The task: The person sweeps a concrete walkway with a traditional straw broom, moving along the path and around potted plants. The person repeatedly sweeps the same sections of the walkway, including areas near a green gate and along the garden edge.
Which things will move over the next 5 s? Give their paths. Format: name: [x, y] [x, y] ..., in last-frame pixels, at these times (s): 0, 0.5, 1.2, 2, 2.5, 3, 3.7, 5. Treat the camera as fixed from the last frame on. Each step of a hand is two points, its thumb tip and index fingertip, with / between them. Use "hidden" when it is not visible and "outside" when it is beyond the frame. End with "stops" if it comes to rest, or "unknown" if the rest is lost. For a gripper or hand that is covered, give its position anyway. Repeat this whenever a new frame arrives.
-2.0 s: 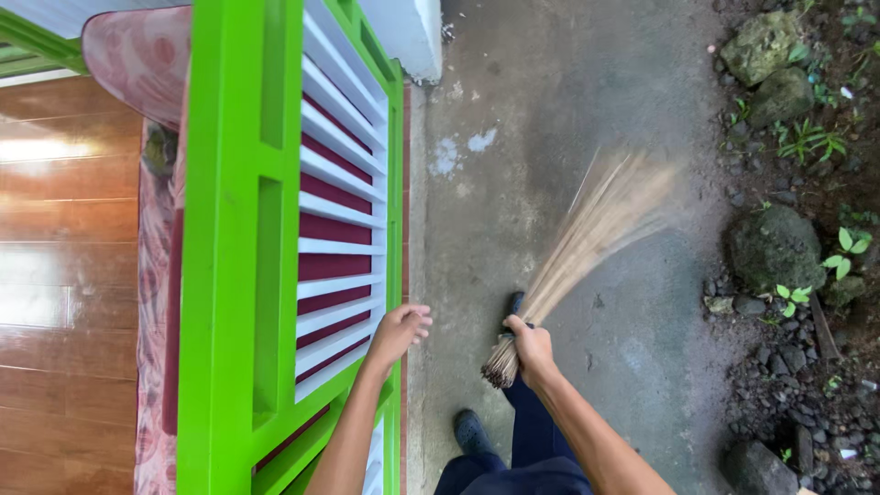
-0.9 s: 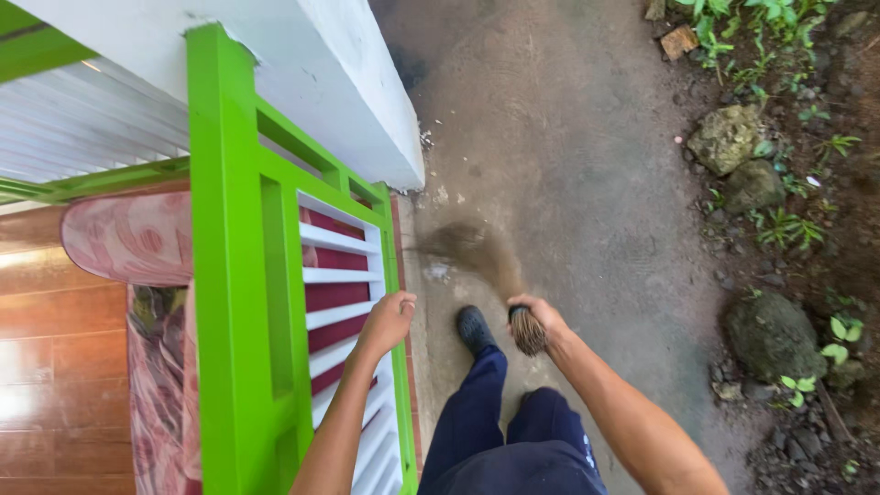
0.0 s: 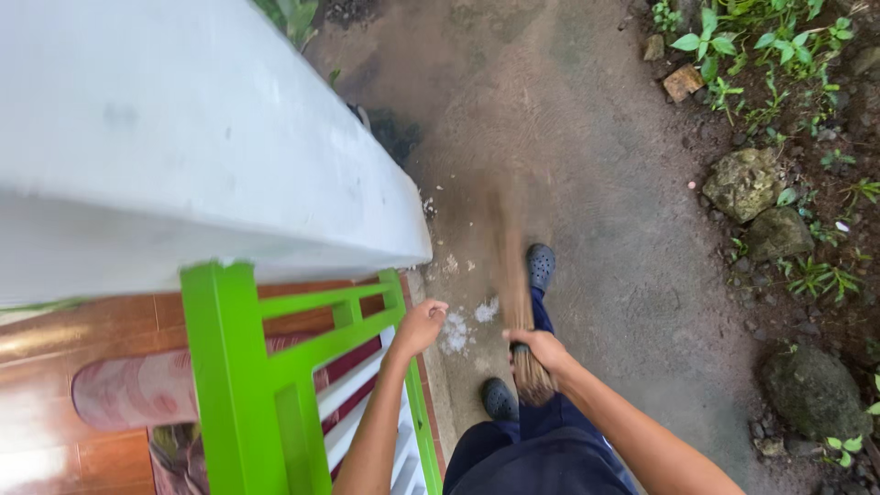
straw broom: [517, 296] [615, 143] [687, 93] outside outside outside outside [531, 137]
left hand: [442, 312]/[445, 306] [450, 179]/[453, 180] [506, 55]/[510, 60] outside outside outside outside outside
right hand: [509, 332]/[512, 345] [578, 176]/[575, 188] [607, 136]/[605, 154] outside outside outside outside [449, 82]/[454, 104]

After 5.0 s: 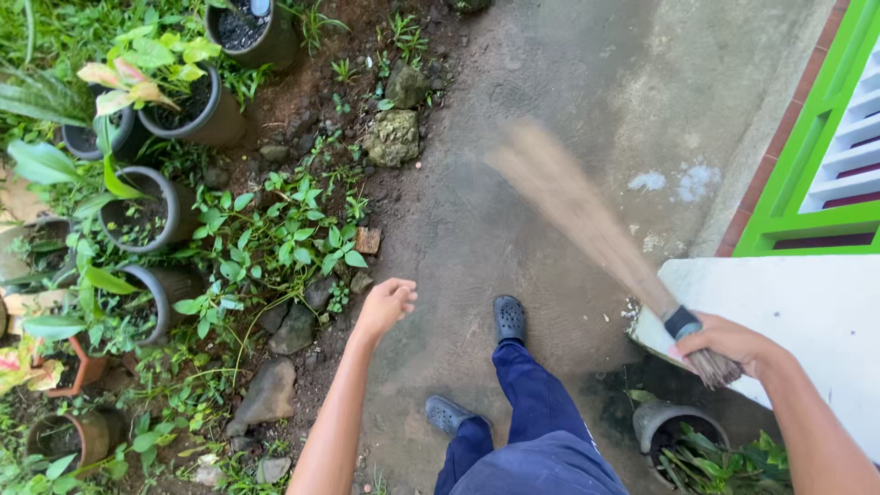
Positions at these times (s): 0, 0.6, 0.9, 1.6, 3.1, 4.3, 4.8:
straw broom: [612, 247] [432, 279] [561, 209] [433, 134] outside outside outside
left hand: [405, 290]/[413, 288] [403, 253]/[411, 249] [413, 184]/[422, 183] [362, 76]/[373, 81] outside outside outside
right hand: [668, 348]/[664, 329] [509, 326]/[496, 315] [670, 280]/[638, 239] [481, 176]/[473, 157] [688, 9]/[693, 9] outside outside

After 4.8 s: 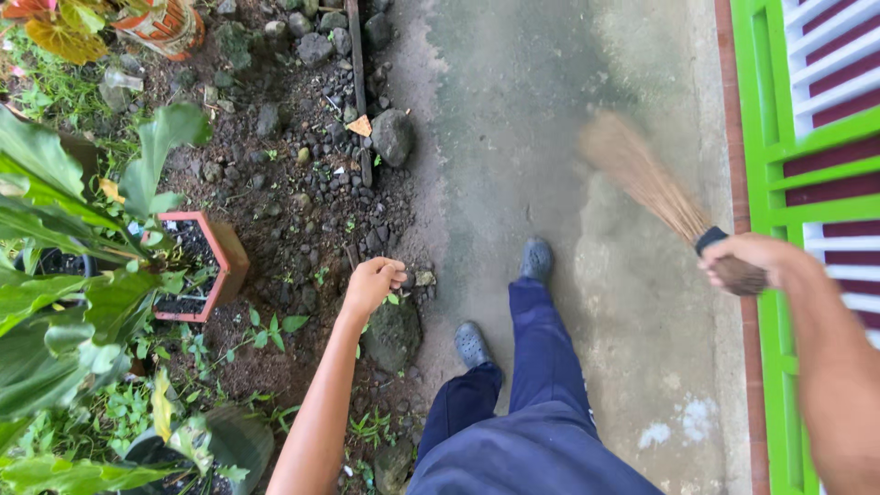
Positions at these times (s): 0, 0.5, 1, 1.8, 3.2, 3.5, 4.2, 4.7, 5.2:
straw broom: [667, 203] [480, 217] [755, 30] outside outside outside outside outside outside
left hand: [391, 267]/[402, 268] [447, 164]/[454, 166] [447, 93]/[456, 96] outside outside outside outside outside outside
right hand: [695, 266]/[701, 267] [544, 252]/[548, 251] [751, 86]/[754, 92] outside outside outside outside outside outside

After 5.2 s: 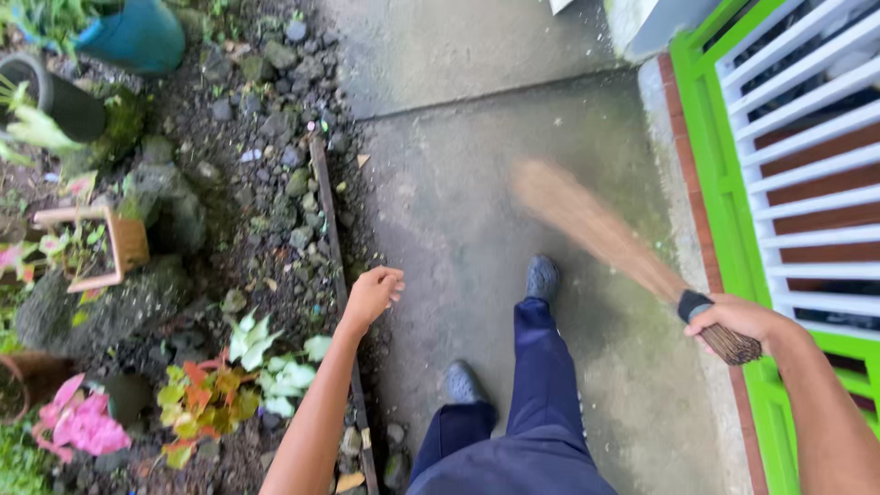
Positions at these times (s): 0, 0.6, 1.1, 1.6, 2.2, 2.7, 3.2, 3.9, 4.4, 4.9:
straw broom: [626, 254] [594, 182] [536, 137] [533, 199] [459, 236] [521, 156] [741, 326] [776, 353] [744, 197] [728, 344]
left hand: [390, 280]/[400, 276] [489, 134]/[496, 135] [468, 157]/[474, 159] [475, 134]/[484, 137] [462, 145]/[471, 150] [535, 138]/[543, 144] [596, 127]/[601, 135] [707, 134]/[704, 147] [768, 104]/[771, 120] [739, 37]/[739, 56]
right hand: [682, 329]/[683, 323] [687, 230]/[666, 222] [557, 197]/[560, 198] [636, 260]/[613, 245] [479, 299]/[482, 300] [528, 215]/[529, 221] [668, 291]/[662, 296] [731, 358]/[720, 357] [726, 200]/[694, 195] [691, 351]/[675, 348]

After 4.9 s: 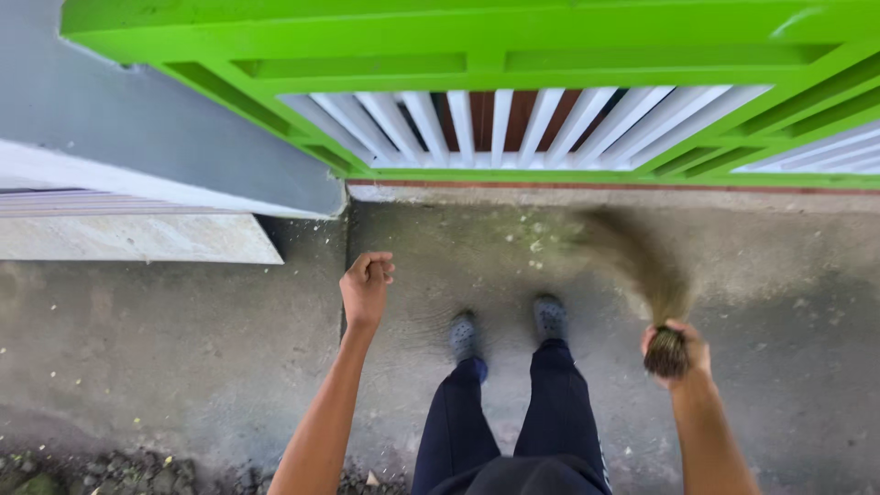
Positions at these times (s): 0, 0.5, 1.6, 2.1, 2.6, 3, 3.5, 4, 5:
straw broom: [657, 282] [418, 327] [670, 320] outside [791, 329] [800, 423] [591, 347] [423, 451] [298, 410]
left hand: [373, 263]/[389, 259] [384, 252]/[400, 249] [698, 250]/[694, 252] [742, 274]/[736, 277] [730, 279]/[724, 277] [590, 275]/[591, 273] [422, 343]/[430, 333] [334, 427]/[342, 412] outside
right hand: [659, 325]/[651, 331] [417, 362]/[415, 369] [678, 368]/[666, 377] outside [792, 387]/[764, 393] [810, 423]/[789, 418] [593, 372]/[584, 384] [456, 478]/[466, 489] [351, 414]/[333, 379]

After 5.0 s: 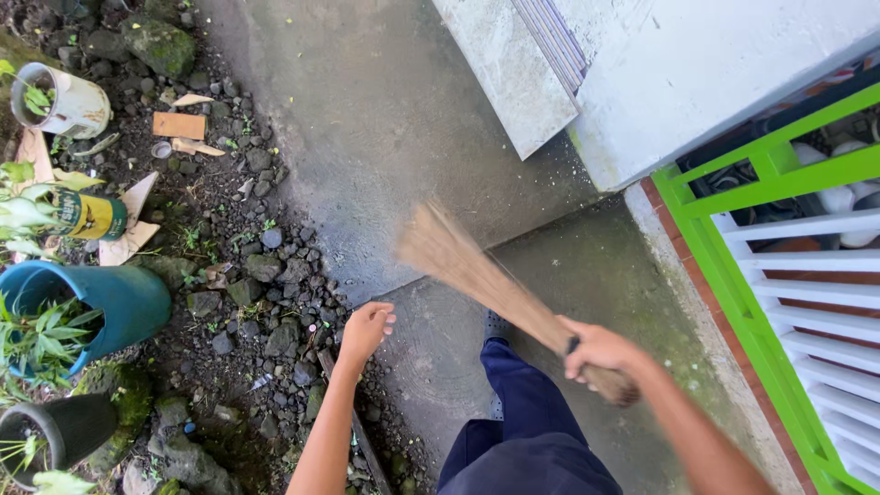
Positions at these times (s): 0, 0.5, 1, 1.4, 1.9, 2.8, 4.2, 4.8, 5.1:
straw broom: [512, 300] [601, 249] [502, 296] [576, 268] [559, 348] [546, 258] [320, 269] [355, 295] [328, 315]
left hand: [382, 314]/[391, 309] [420, 270]/[428, 268] [441, 255]/[448, 253] [412, 264]/[422, 263] [404, 258]/[414, 256] [291, 316]/[303, 310] [289, 246]/[299, 241] [304, 355]/[314, 348] [289, 377]/[296, 367]
right hand: [567, 368]/[555, 316] [648, 318]/[642, 273] [568, 362]/[551, 312] [569, 338]/[575, 330] [615, 429]/[608, 379] [559, 317]/[563, 312] [413, 261]/[392, 245] [405, 316]/[408, 312] [416, 281]/[406, 278]

